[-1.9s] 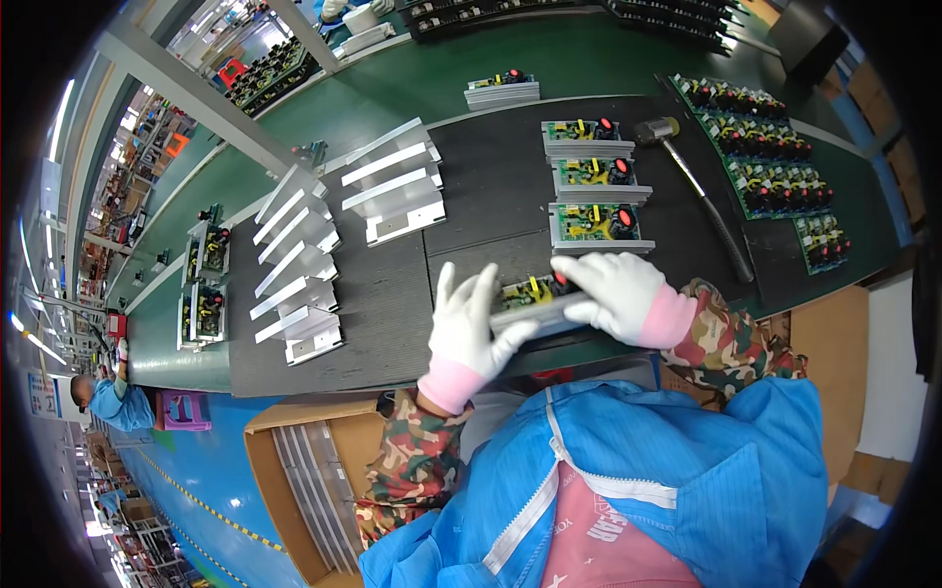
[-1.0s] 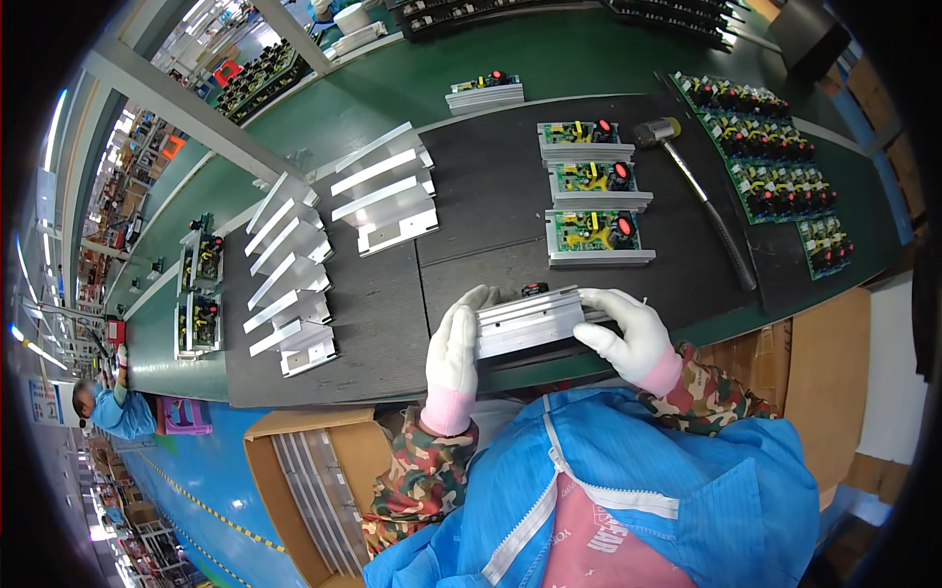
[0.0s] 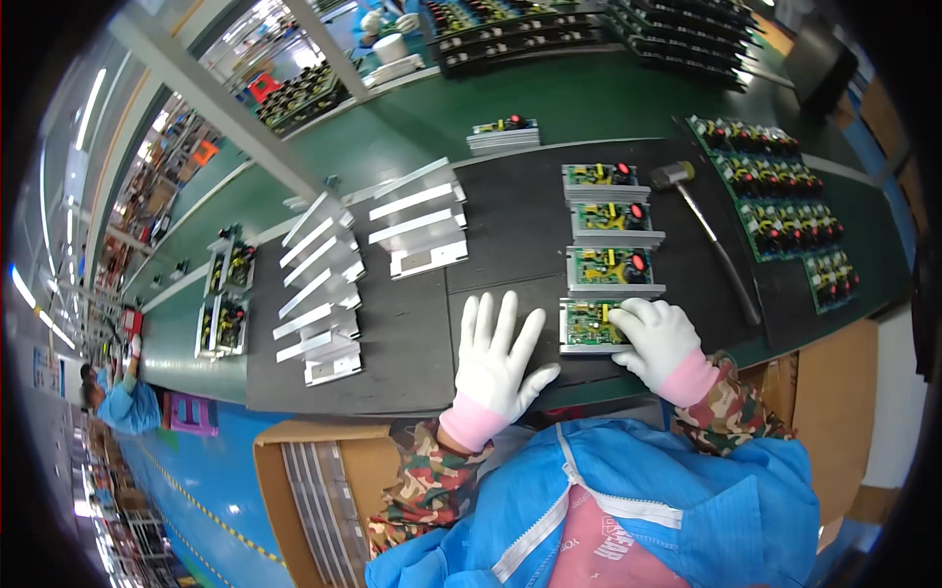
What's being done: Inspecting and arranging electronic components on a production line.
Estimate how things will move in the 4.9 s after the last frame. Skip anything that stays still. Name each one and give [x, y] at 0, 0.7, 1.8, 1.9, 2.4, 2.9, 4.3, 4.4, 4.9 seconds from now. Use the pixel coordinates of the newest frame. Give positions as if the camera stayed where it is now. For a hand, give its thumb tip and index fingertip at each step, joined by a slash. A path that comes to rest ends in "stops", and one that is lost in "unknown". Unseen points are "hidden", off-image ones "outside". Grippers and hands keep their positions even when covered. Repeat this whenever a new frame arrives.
circuit board in aluminium housing: [601, 326] [605, 289] stops
left hand: [551, 364]/[532, 310] [495, 295]/[482, 256] [465, 284]/[456, 258] [465, 286]/[456, 260] [466, 285]/[456, 261] [465, 281]/[457, 259] [447, 287]/[447, 268] [446, 286]/[448, 267] [437, 287]/[438, 268]
right hand: [620, 360]/[611, 317] [615, 284]/[629, 236] [665, 251]/[655, 237] [668, 251]/[656, 235] [669, 248]/[656, 233] [669, 247]/[656, 230] [649, 258]/[646, 241] [653, 258]/[649, 241] [630, 289]/[639, 251]

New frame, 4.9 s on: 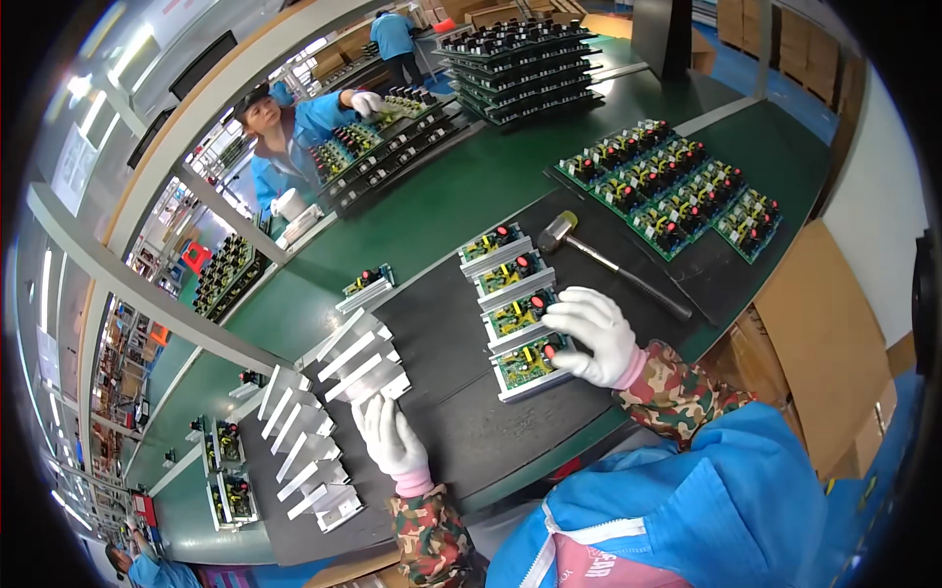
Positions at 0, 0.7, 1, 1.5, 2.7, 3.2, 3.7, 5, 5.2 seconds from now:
left hand: [399, 418]/[392, 402] [401, 418]/[394, 401] [401, 418]/[394, 402] [401, 419]/[393, 403] [410, 415]/[399, 398] [422, 412]/[408, 397] [442, 419]/[424, 403] [463, 433]/[447, 411] [463, 431]/[448, 410]
right hand: [551, 359]/[547, 324] [528, 382]/[522, 338] [543, 339]/[541, 304] [565, 308]/[557, 294] [570, 306]/[561, 297] [533, 362]/[523, 322] [528, 383]/[523, 333] [520, 397]/[523, 341] [519, 395]/[521, 338]

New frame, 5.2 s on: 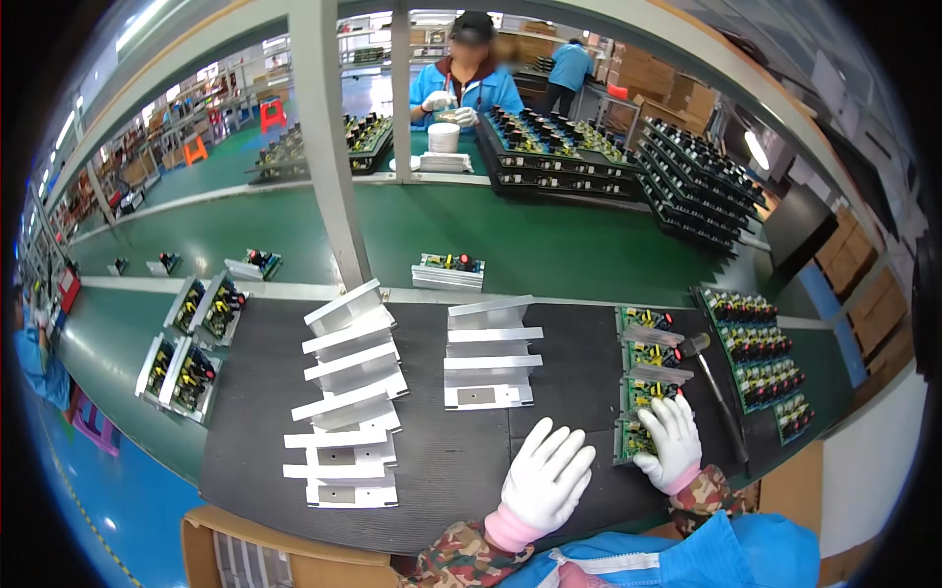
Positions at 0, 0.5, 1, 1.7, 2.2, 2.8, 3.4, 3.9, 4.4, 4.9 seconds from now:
circuit board in aluminium housing: [640, 441] [640, 441] [640, 441] [640, 441] [645, 441] [640, 379] stops
circuit board in aluminium housing: [651, 395] [651, 395] [651, 395] [651, 395] [658, 397] [650, 342] stops
circuit board in aluminium housing: [653, 357] [653, 357] [653, 357] [653, 357] [656, 359] [642, 309] stops
circuit board in aluminium housing: [648, 323] [648, 323] [648, 323] [648, 323] [675, 331] [681, 299] [733, 323] stops
left hand: [587, 474]/[592, 450] [557, 452]/[564, 432] [537, 440]/[544, 422] unknown
right hand: [629, 461]/[644, 414] [620, 454]/[636, 412] [615, 452]/[633, 411] [617, 453]/[633, 412] [617, 452]/[633, 412] [620, 380]/[627, 346] [629, 377]/[634, 347] stops

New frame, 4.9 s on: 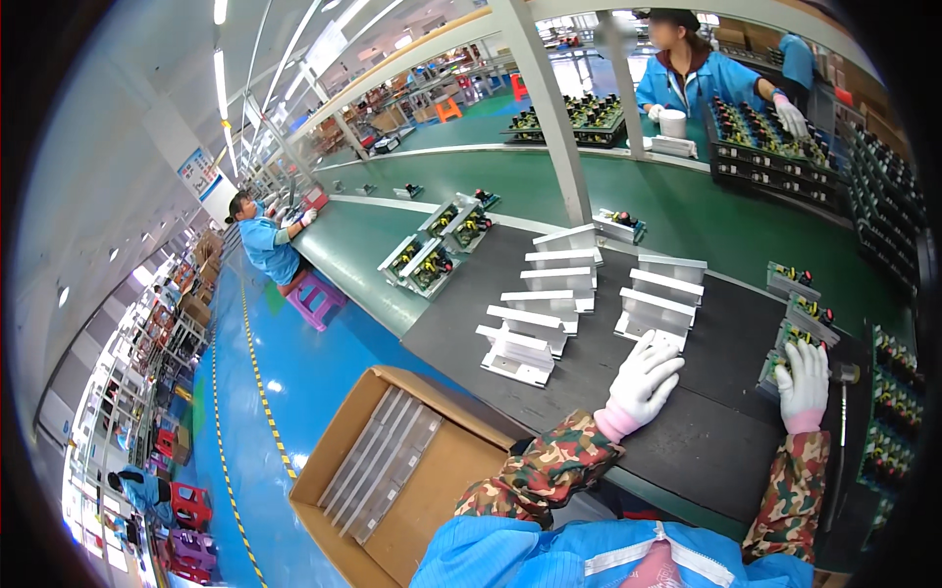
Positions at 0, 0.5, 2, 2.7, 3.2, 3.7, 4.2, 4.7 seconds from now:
left hand: [674, 379]/[680, 363] [674, 379]/[681, 362] [666, 379]/[675, 362] [667, 379]/[674, 360] [668, 377]/[675, 360] [668, 375]/[676, 358] [655, 374]/[662, 363] [661, 367]/[674, 353]
right hand: [778, 373]/[791, 349] [778, 373]/[793, 349] [770, 372]/[786, 350] [771, 374]/[787, 351] [774, 372]/[788, 350] [778, 359]/[791, 305] [727, 345]/[727, 271] [737, 332]/[733, 252]

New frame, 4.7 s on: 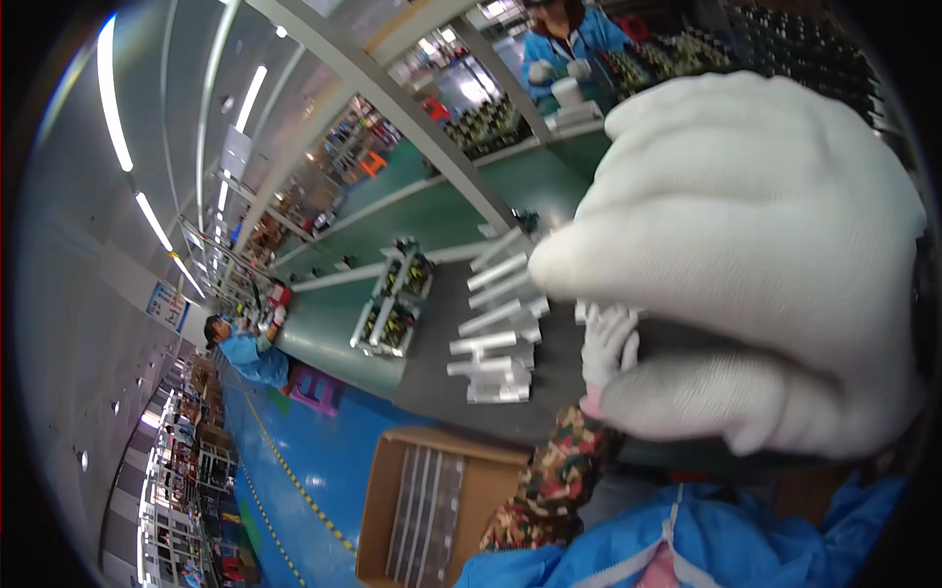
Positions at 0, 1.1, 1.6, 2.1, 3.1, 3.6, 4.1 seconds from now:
right hand: [614, 316]/[576, 237] [744, 280]/[757, 250] unknown

